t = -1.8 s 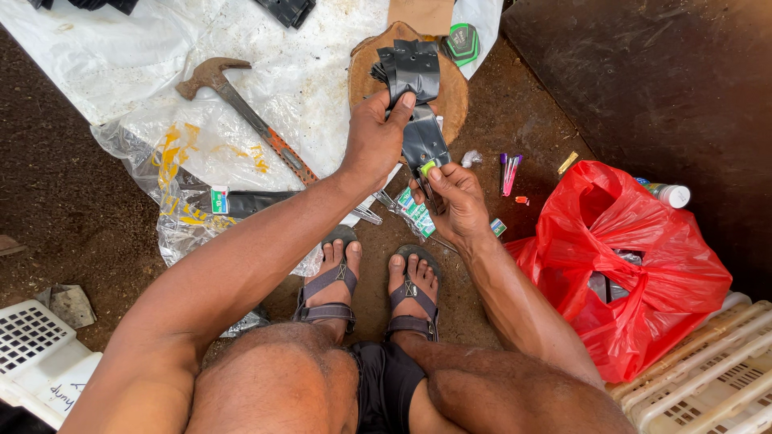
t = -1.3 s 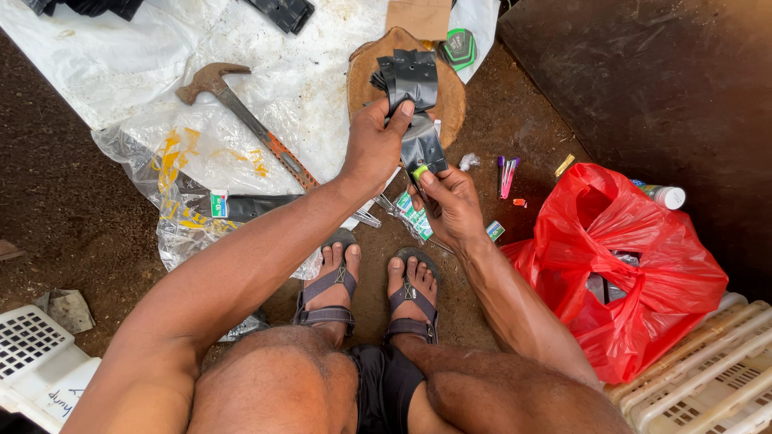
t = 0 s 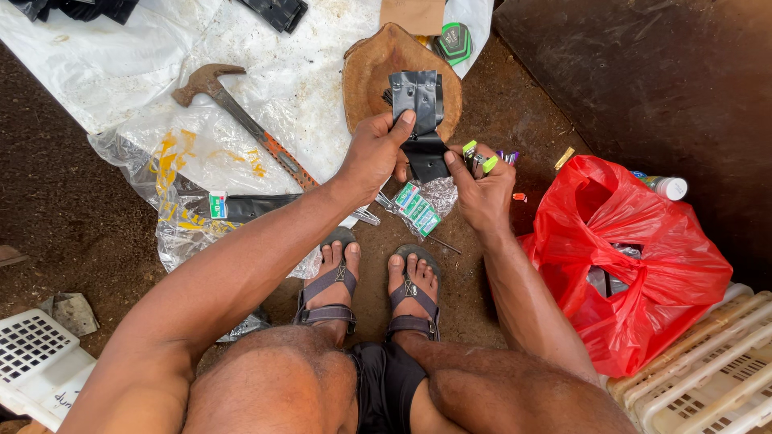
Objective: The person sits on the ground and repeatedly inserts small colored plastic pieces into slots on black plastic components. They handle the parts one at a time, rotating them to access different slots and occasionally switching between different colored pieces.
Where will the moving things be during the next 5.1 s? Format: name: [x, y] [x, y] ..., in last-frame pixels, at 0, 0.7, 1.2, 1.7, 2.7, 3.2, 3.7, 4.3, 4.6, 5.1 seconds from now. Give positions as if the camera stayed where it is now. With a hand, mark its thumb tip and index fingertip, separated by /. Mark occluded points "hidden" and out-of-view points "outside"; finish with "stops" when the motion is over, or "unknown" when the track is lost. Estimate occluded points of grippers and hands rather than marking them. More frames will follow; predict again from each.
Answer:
stack of black plastic seedling bags: [419, 118] [416, 114] [405, 98] [410, 99] stops
small lime-green metal stapler: [478, 162] [475, 163] [436, 178] [433, 176] [431, 170] [443, 171] [443, 170] [429, 177] stops
left hand: [411, 114]/[421, 137] [410, 113]/[420, 127] [396, 86]/[412, 96] [403, 94]/[415, 109] [405, 98]/[416, 113] [403, 97]/[416, 109] [405, 98]/[418, 112] [406, 91]/[417, 110] [407, 93]/[421, 107] [406, 99]/[421, 112]
right hand: [448, 156]/[449, 152] [439, 166]/[441, 160] [449, 170]/[431, 167] [438, 166]/[424, 167] [435, 163]/[428, 165] [451, 160]/[433, 155] [446, 159]/[437, 159] [437, 169]/[423, 169] [430, 170]/[421, 174] [430, 176]/[418, 171]

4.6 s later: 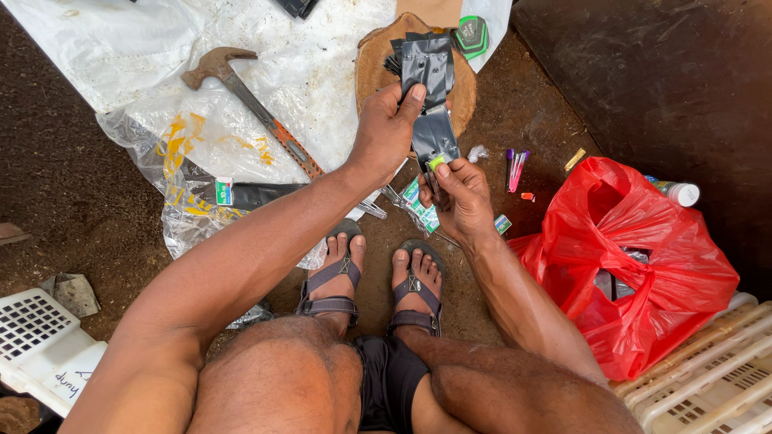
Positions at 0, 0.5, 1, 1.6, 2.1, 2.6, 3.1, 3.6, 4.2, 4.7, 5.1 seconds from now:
stack of black plastic seedling bags: [429, 92] [431, 94] [442, 105] [432, 106] [419, 86] [419, 87] [420, 93] [423, 98] stops
small lime-green metal stapler: [434, 172] [436, 175] [508, 146] [494, 155] [473, 168] [449, 171] [451, 172] [453, 166] stops
left hand: [424, 87]/[437, 102] [422, 93]/[436, 107] [441, 130]/[449, 129] [427, 110]/[430, 129] [413, 82]/[424, 89] [413, 83]/[425, 90] [414, 89]/[425, 99] [418, 92]/[429, 100] stops
right hand: [443, 167]/[433, 171] [443, 173]/[430, 167] [479, 144]/[474, 121] [461, 156]/[461, 155] [483, 162]/[461, 148] [456, 164]/[442, 158] [457, 162]/[442, 157] [462, 160]/[445, 147] [455, 162]/[441, 155] [454, 162]/[444, 157] [462, 158]/[445, 157]

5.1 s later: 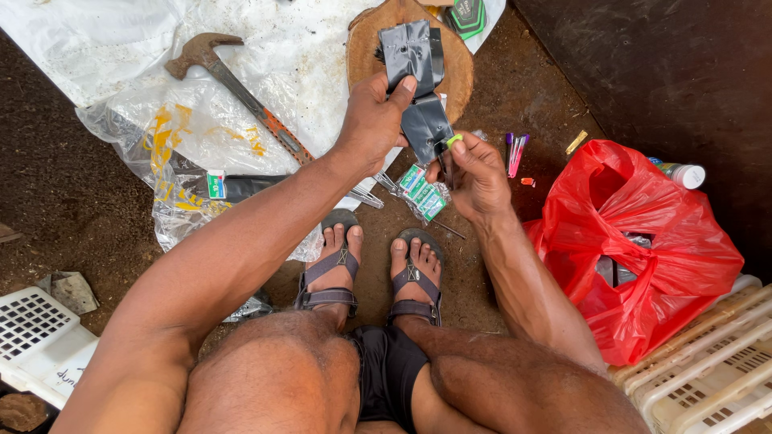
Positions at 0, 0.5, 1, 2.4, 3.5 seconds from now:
stack of black plastic seedling bags: [417, 84] [418, 87] [419, 87] [420, 80] [412, 145]
left hand: [412, 78]/[425, 86] [412, 81]/[424, 87] [414, 82]/[425, 90] [415, 79]/[424, 88] [412, 142]/[409, 90]
right hand: [457, 146]/[440, 144] [463, 142]/[447, 138] [457, 140]/[450, 140] [434, 152]/[428, 150] [427, 137]/[424, 141]

